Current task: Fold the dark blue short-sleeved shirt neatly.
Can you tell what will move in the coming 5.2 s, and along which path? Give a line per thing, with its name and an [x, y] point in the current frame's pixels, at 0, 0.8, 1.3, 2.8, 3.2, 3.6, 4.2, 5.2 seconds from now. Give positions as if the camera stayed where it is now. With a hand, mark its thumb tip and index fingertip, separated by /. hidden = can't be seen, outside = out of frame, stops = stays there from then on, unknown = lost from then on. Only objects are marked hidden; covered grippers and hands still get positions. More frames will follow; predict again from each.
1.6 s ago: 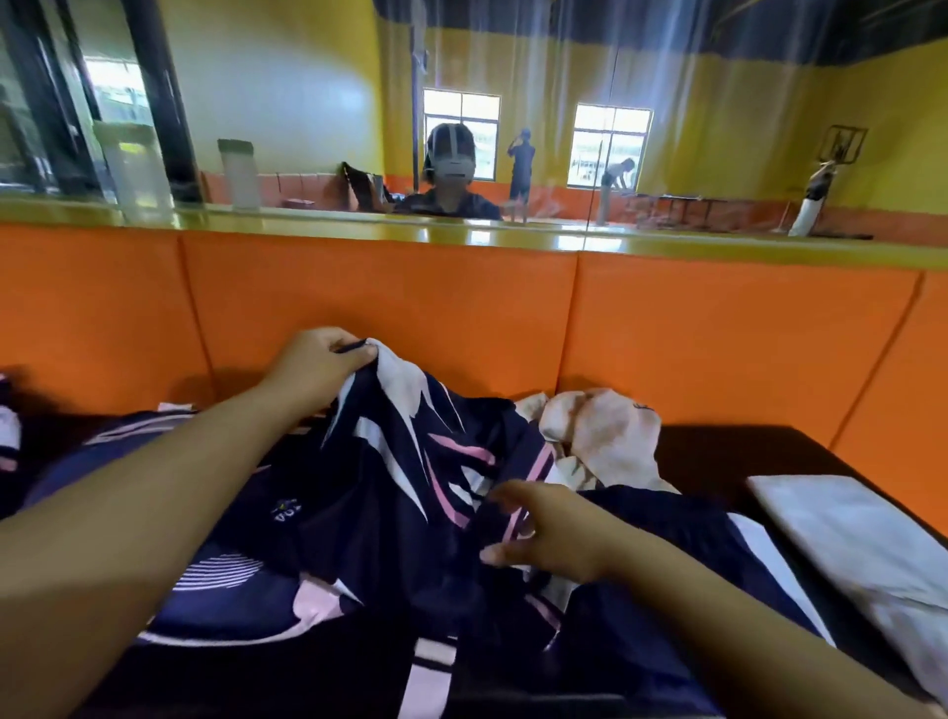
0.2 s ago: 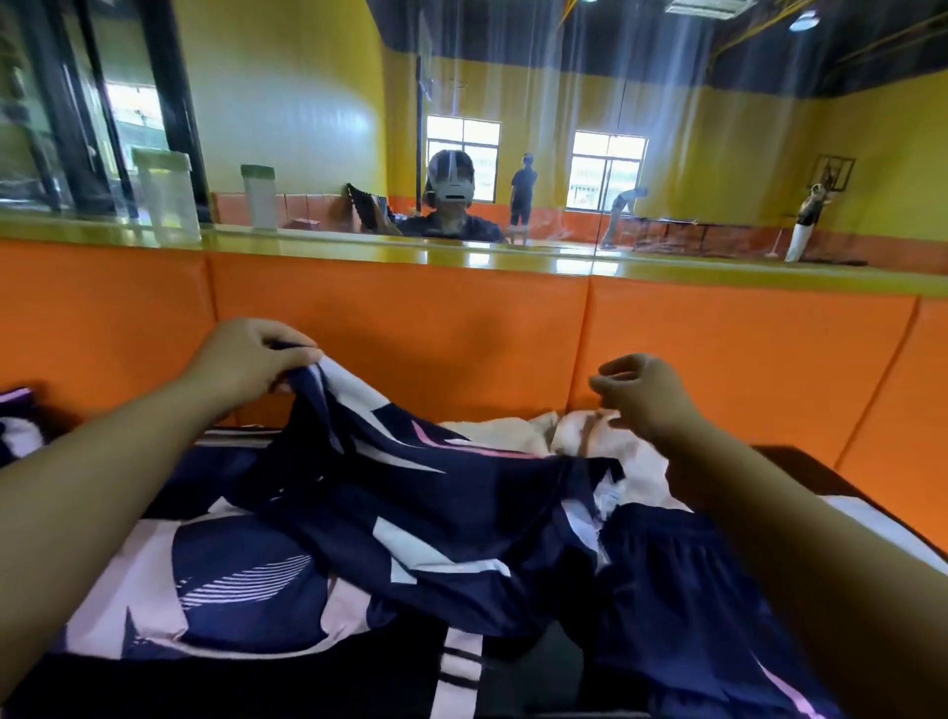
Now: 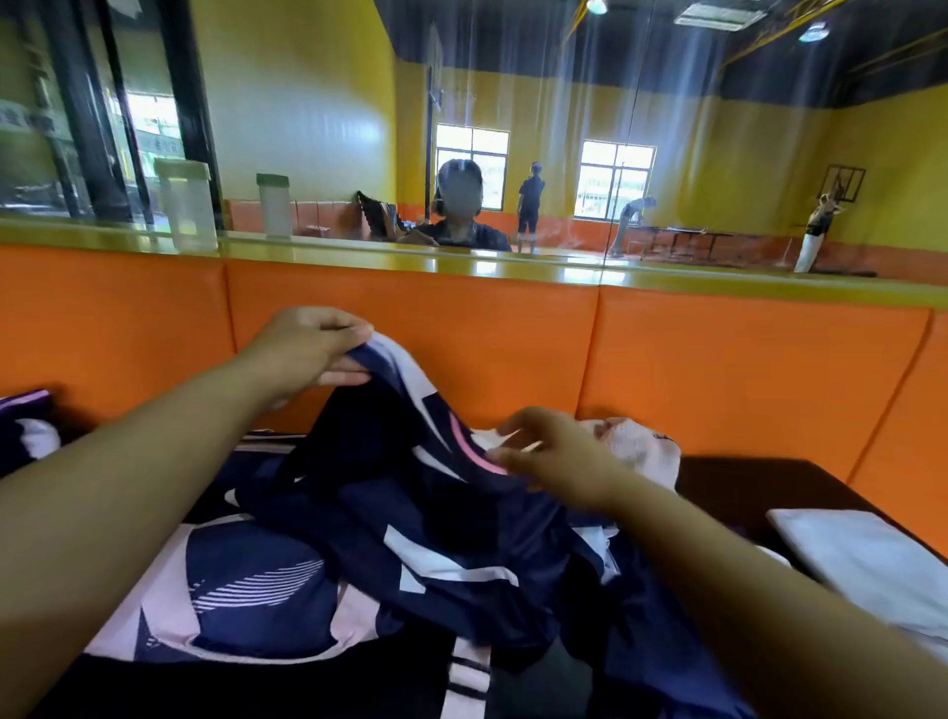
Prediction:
dark blue short-sleeved jersey with pink collar: [422, 504] [499, 254] [473, 422] [556, 332] [507, 298] [531, 252] hidden [416, 318]
left hand: [370, 333]/[377, 333] outside [510, 262]/[511, 143] outside/[344, 25] outside unknown
right hand: [482, 451]/[496, 436] [465, 214]/[475, 206] [523, 193]/[536, 226] [775, 30]/[783, 72] outside outside unknown

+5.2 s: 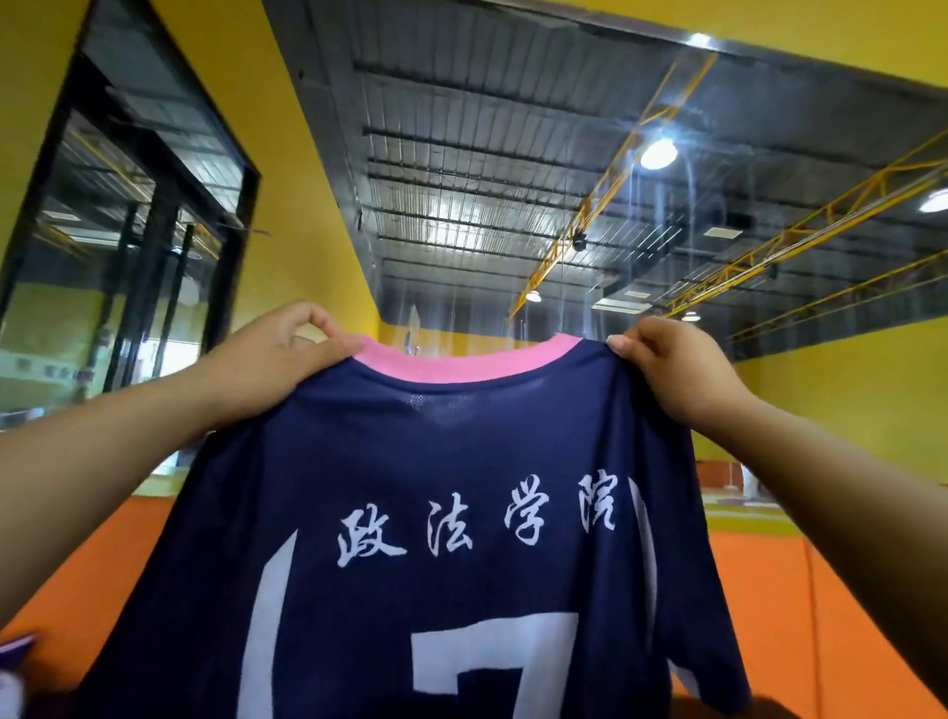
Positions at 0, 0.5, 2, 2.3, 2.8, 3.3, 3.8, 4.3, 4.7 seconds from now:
dark blue short-sleeved jersey with pink collar: [444, 556] [515, 613] outside outside outside outside outside outside outside
left hand: [380, 341]/[348, 344] [399, 425]/[388, 421] [389, 490]/[363, 494] [379, 496]/[364, 511] [377, 573]/[365, 562] [420, 641]/[410, 668] outside outside outside
right hand: [611, 337]/[631, 365] [635, 395]/[653, 427] [626, 476]/[644, 509] [631, 490]/[648, 526] [605, 587]/[608, 597] [566, 663]/[571, 686] outside outside outside

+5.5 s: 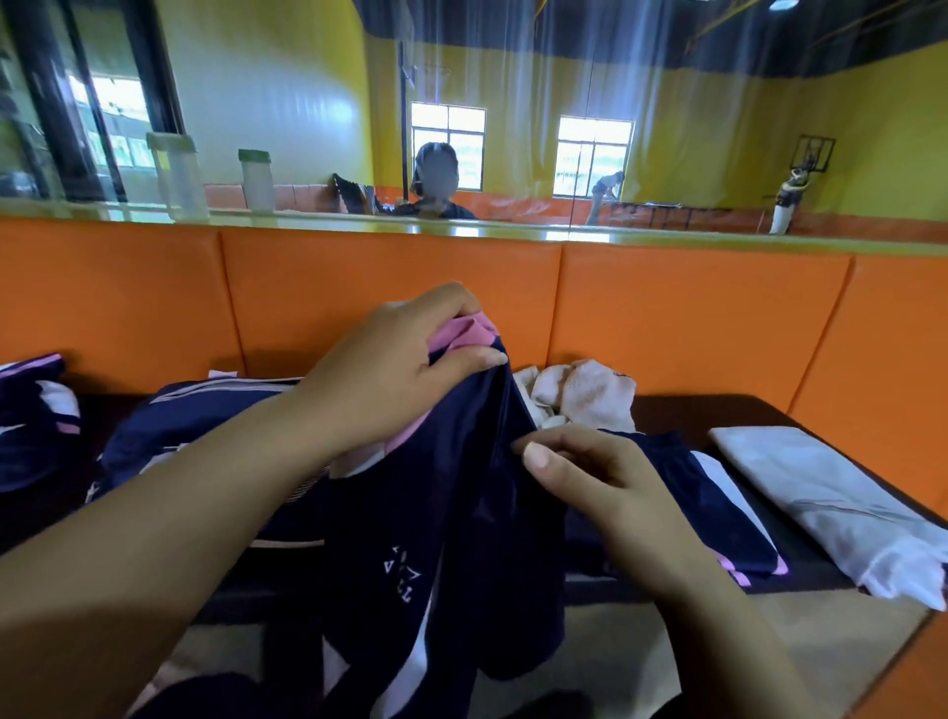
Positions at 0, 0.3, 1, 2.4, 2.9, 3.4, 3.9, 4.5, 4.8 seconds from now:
dark blue short-sleeved jersey with pink collar: [437, 541] [434, 502] [418, 442] [434, 232] [480, 45] [687, 127] [703, 186] [539, 384] [463, 405]
left hand: [508, 353]/[483, 331] [515, 294]/[491, 278] [407, 148]/[404, 117] outside unknown
right hand: [522, 459]/[505, 462] [476, 430]/[529, 473] [545, 350]/[556, 375] outside unknown

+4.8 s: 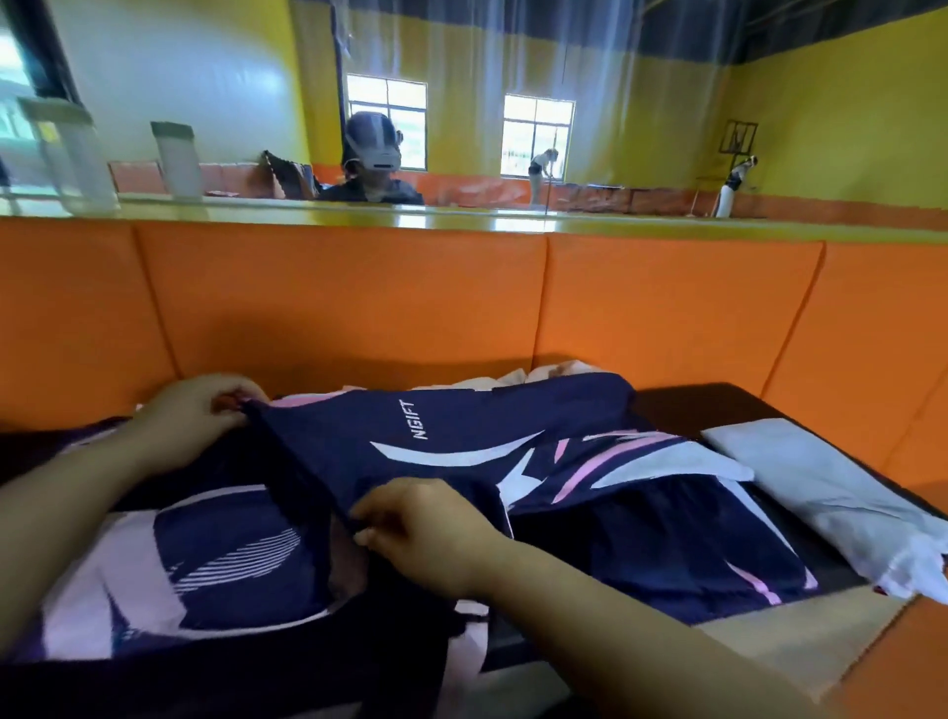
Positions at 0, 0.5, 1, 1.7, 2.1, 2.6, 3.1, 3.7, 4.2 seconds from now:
dark blue short-sleeved jersey with pink collar: [467, 437] [450, 463] [454, 474] [456, 473] [465, 461] [459, 444] [456, 451] [476, 444] [461, 459]
left hand: [241, 425]/[268, 414] [354, 506]/[355, 494] [346, 620]/[385, 584] [372, 574]/[385, 562] [391, 502]/[382, 530] [407, 444]/[378, 469] [359, 461]/[331, 440] [336, 465]/[305, 474] [304, 448]/[308, 436]
right hand: [363, 529]/[349, 513] [466, 518]/[462, 519] [477, 546]/[490, 540] [507, 583]/[485, 521] [509, 531]/[484, 522] [472, 465]/[483, 470] [466, 463]/[477, 440] [384, 468]/[394, 413] [327, 569]/[344, 495]

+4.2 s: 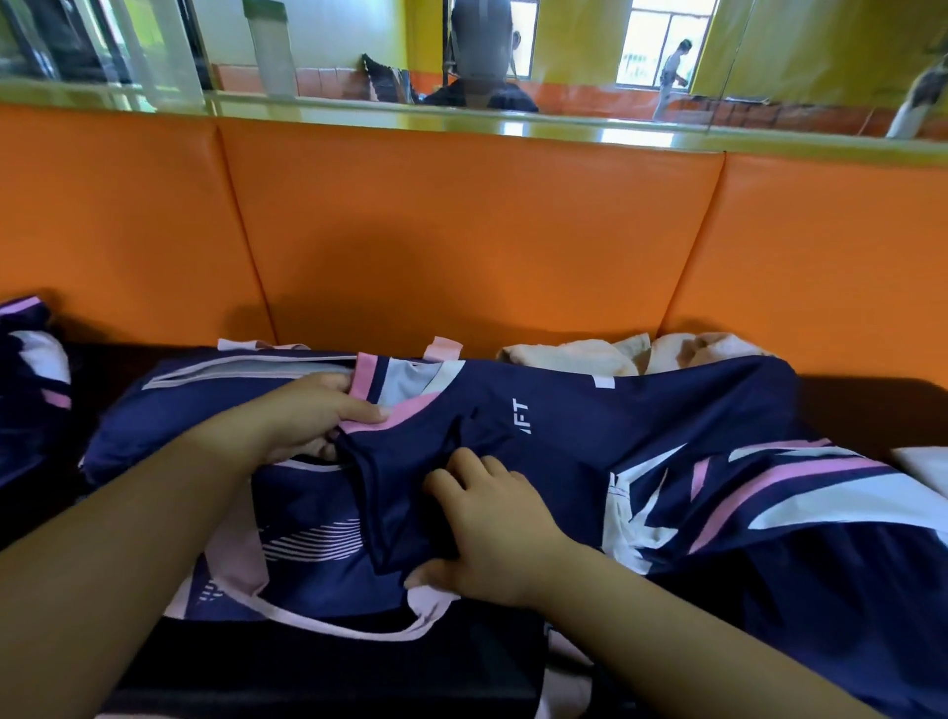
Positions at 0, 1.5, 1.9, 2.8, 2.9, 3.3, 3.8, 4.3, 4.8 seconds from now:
dark blue short-sleeved jersey with pink collar: [578, 460] [534, 520] [556, 530] [709, 501] [703, 507] [708, 519] [691, 533] [693, 528] [845, 470]
left hand: [389, 415]/[395, 400] [304, 409]/[328, 382] [342, 372]/[367, 327] [725, 366]/[744, 333] [729, 381]/[749, 341] [674, 439]/[679, 392] [611, 508]/[609, 455] [574, 500]/[595, 461] [696, 353]/[692, 327]
right hand: [408, 572]/[431, 481] [491, 632]/[493, 636] [606, 551]/[563, 545] [884, 489]/[850, 479] [878, 497]/[857, 490] [836, 513]/[883, 490] [713, 590]/[765, 585] [748, 594]/[758, 605] outside

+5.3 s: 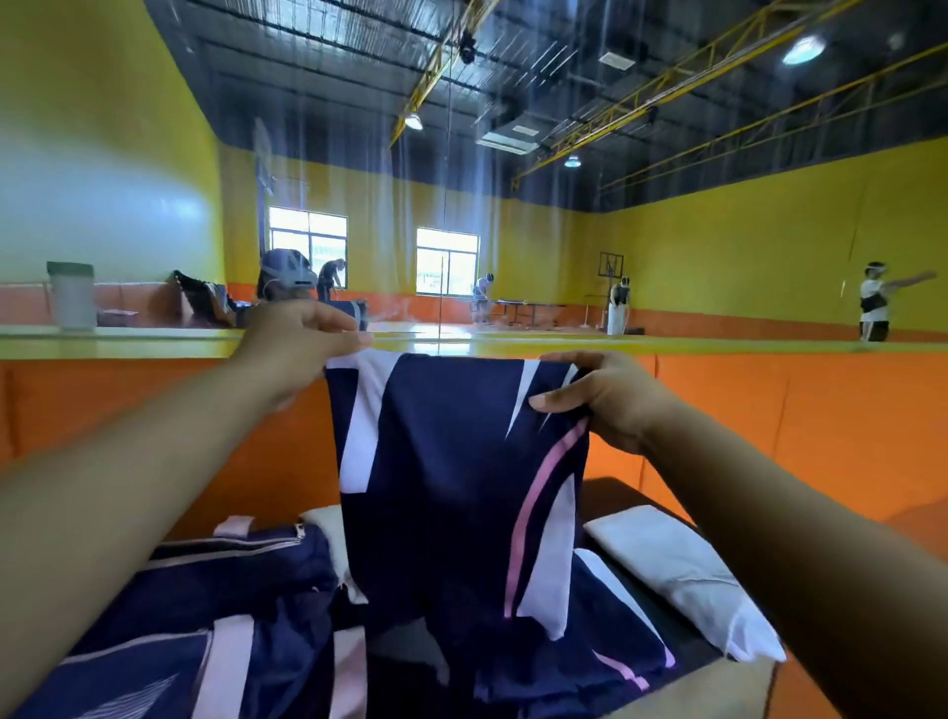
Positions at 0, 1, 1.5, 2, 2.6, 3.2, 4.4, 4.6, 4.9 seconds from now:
dark blue short-sleeved jersey with pink collar: [452, 489] [375, 530] [374, 539] [382, 551] [411, 579] [458, 579] [561, 640] [563, 633] [556, 603]
left hand: [374, 336]/[358, 329] [272, 343]/[270, 300] [267, 372]/[268, 324] [265, 394]/[263, 358] [292, 404]/[294, 400] [361, 390]/[357, 396] [454, 662]/[475, 641] [456, 650]/[483, 632] [466, 560]/[477, 551]
right hand: [539, 417]/[529, 373] [479, 341]/[472, 343] [471, 366]/[471, 350] [473, 375]/[475, 354] [502, 402]/[515, 391] [551, 419]/[572, 420] [678, 680]/[671, 667] [663, 667]/[654, 649] [631, 578]/[631, 574]

